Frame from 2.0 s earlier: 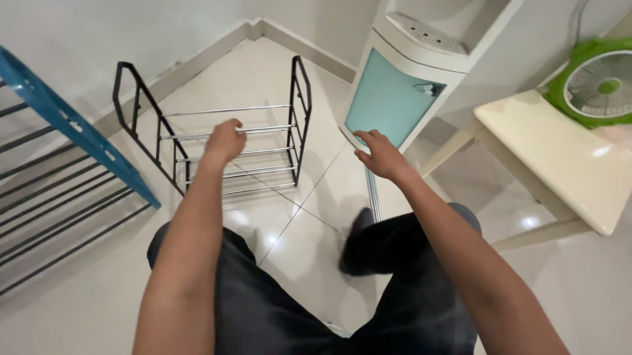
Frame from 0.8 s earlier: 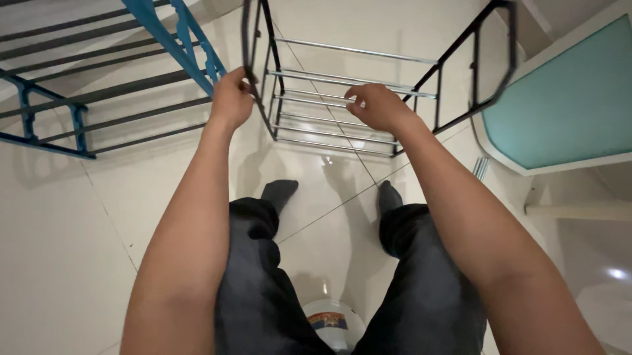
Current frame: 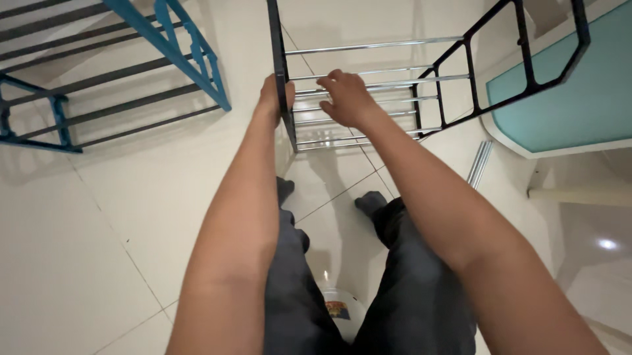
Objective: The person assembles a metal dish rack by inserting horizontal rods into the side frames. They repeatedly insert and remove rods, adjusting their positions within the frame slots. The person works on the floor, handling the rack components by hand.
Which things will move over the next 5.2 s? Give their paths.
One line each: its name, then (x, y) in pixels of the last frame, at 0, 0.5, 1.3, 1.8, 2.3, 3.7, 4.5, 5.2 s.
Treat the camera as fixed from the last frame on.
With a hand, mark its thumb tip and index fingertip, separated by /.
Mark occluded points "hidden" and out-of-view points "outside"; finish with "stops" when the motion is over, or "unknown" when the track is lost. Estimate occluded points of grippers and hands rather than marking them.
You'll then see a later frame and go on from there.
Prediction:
black-framed rack with chrome rods: (375, 91) (386, 84) (391, 88) (395, 83) (370, 80) (362, 86) (336, 88) (321, 102)
chrome rod: (380, 86) (395, 79) (400, 93) (409, 87) (387, 79) (390, 75) (344, 78) (313, 90)
left hand: (289, 84)/(286, 87) (298, 70)/(300, 73) (301, 81)/(299, 79) (296, 79)/(297, 77) (289, 80)/(289, 81) (345, 67)/(349, 55) (352, 103)/(356, 77) (383, 102)/(377, 91)
right hand: (323, 104)/(318, 82) (303, 87)/(309, 86) (307, 97)/(316, 98) (303, 95)/(316, 95) (305, 109)/(315, 106) (429, 107)/(432, 104) (454, 105)/(454, 79) (417, 97)/(422, 105)

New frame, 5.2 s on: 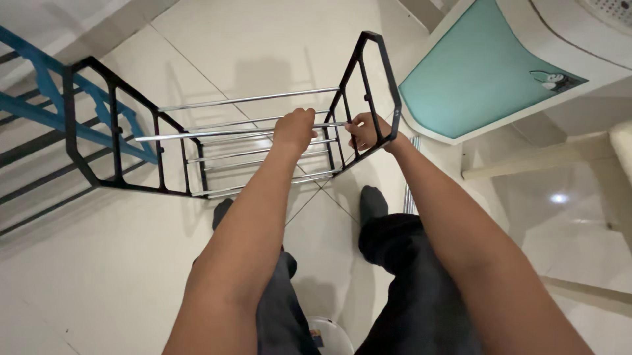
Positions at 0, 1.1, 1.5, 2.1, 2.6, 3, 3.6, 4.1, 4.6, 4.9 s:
chrome rod: (242, 132) (248, 140) (246, 136) (248, 134) (250, 133) (250, 128) (268, 130) (303, 112) (390, 140) (428, 148)
left hand: (314, 133)/(307, 124) (306, 137)/(300, 129) (297, 129)/(297, 129) (297, 129)/(299, 128) (305, 130)/(299, 123) (304, 126)/(299, 126) (307, 111)/(300, 114) (323, 86)/(317, 85) (410, 107)/(394, 103) (453, 114)/(442, 106)
right hand: (344, 126)/(350, 132) (342, 123)/(346, 130) (342, 125)/(346, 131) (344, 124)/(347, 131) (346, 123)/(349, 129) (346, 123)/(350, 130) (354, 125)/(356, 128) (382, 106)/(381, 112) (426, 104)/(422, 105) (450, 116)/(445, 113)

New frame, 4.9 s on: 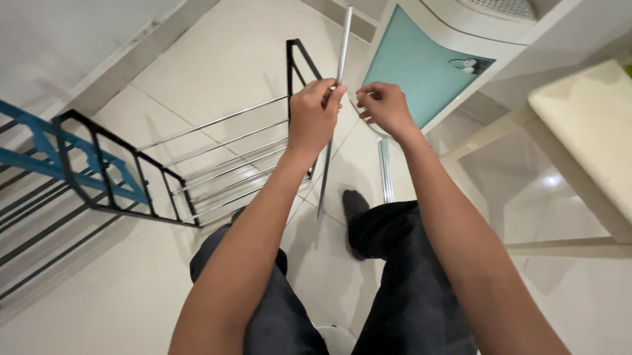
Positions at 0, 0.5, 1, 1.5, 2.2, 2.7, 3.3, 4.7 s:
chrome rod: (333, 116) (359, 121) (374, 117) (387, 124) (391, 136) (380, 174) (373, 168) (378, 169)
left hand: (344, 87)/(338, 85) (364, 81)/(359, 87) (378, 80)/(373, 87) (389, 86)/(385, 92) (399, 118)/(394, 119) (388, 172)/(384, 169) (371, 202)/(369, 200) (381, 221)/(376, 196)
right hand: (360, 95)/(358, 94) (365, 117)/(354, 128) (380, 130)/(372, 132) (397, 137)/(388, 134) (398, 213)/(397, 203) (383, 232)/(383, 227) (376, 211)/(377, 208) (385, 210)/(388, 196)

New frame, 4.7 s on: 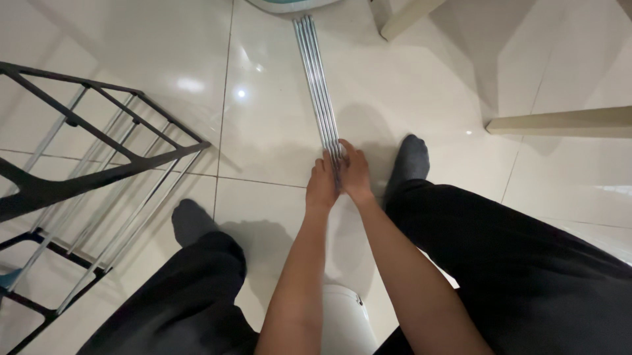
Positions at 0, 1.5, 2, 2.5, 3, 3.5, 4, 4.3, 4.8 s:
black-framed rack with chrome rods: (89, 182) (89, 182) (89, 182) (89, 182) (89, 182) (89, 182) (105, 139) (106, 132) (116, 122)
chrome rod: (41, 148) (41, 148) (41, 148) (41, 148) (41, 148) (41, 148) (27, 96) (27, 99) (16, 101)
left hand: (341, 184)/(324, 150) (332, 193)/(328, 152) (316, 196)/(302, 157) (167, 221)/(150, 204) outside outside outside outside outside
right hand: (343, 162)/(341, 141) (344, 161)/(343, 139) (334, 169)/(340, 138) (318, 194)/(299, 150) (104, 267)/(29, 230) outside outside outside outside

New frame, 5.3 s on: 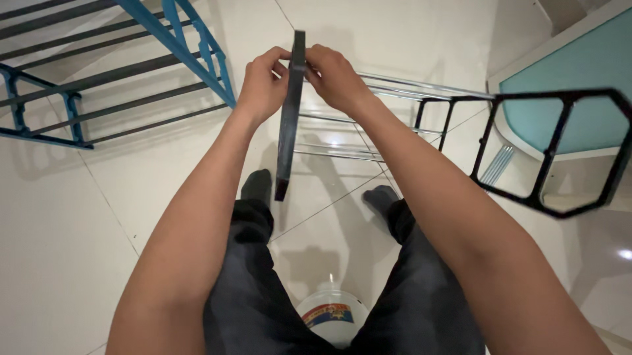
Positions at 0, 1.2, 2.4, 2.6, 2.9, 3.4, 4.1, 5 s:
black-framed rack with chrome rods: (385, 123) (383, 123) (350, 101) (355, 106) (346, 112) (348, 104) (348, 121) (349, 120)
chrome rod: (397, 83) (391, 82) (355, 61) (362, 69) (350, 69) (354, 65) (355, 86) (352, 90)
left hand: (292, 69)/(294, 60) (274, 67)/(279, 64) (228, 52)/(232, 51) (183, 10)/(197, 11) (255, 8)/(259, 2) (366, 81)/(367, 76) (360, 87)/(367, 78) (366, 88)/(364, 83)
right hand: (304, 71)/(297, 62) (288, 74)/(301, 76) (365, 85)/(365, 64) (389, 88)/(392, 66) (396, 104)/(404, 79) (414, 101)/(441, 72) (462, 70)/(461, 73) (463, 72)/(453, 79)

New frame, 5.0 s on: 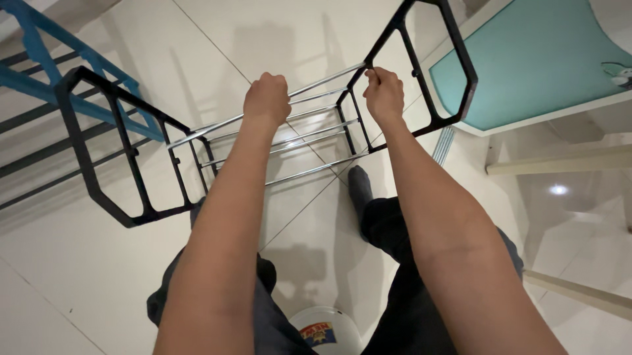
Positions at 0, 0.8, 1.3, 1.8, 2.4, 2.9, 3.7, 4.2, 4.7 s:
black-framed rack with chrome rods: (276, 133) (284, 139) (285, 139) (287, 139) (284, 140) (280, 144) (306, 160) stops
chrome rod: (268, 106) (270, 95) (272, 103) (272, 104) (249, 110) (276, 74) (339, 144) (425, 159) (548, 212)
left hand: (281, 102)/(278, 97) (285, 95)/(286, 90) (291, 91)/(287, 94) (295, 94)/(289, 99) (274, 101)/(271, 103) (285, 48)/(282, 63) (354, 111)/(348, 123) (462, 128)/(445, 144) (552, 216)/(530, 221)
right hand: (372, 71)/(365, 78) (378, 64)/(373, 73) (378, 66)/(374, 74) (377, 67)/(373, 76) (379, 64)/(375, 74) (354, 81)/(369, 66) unknown

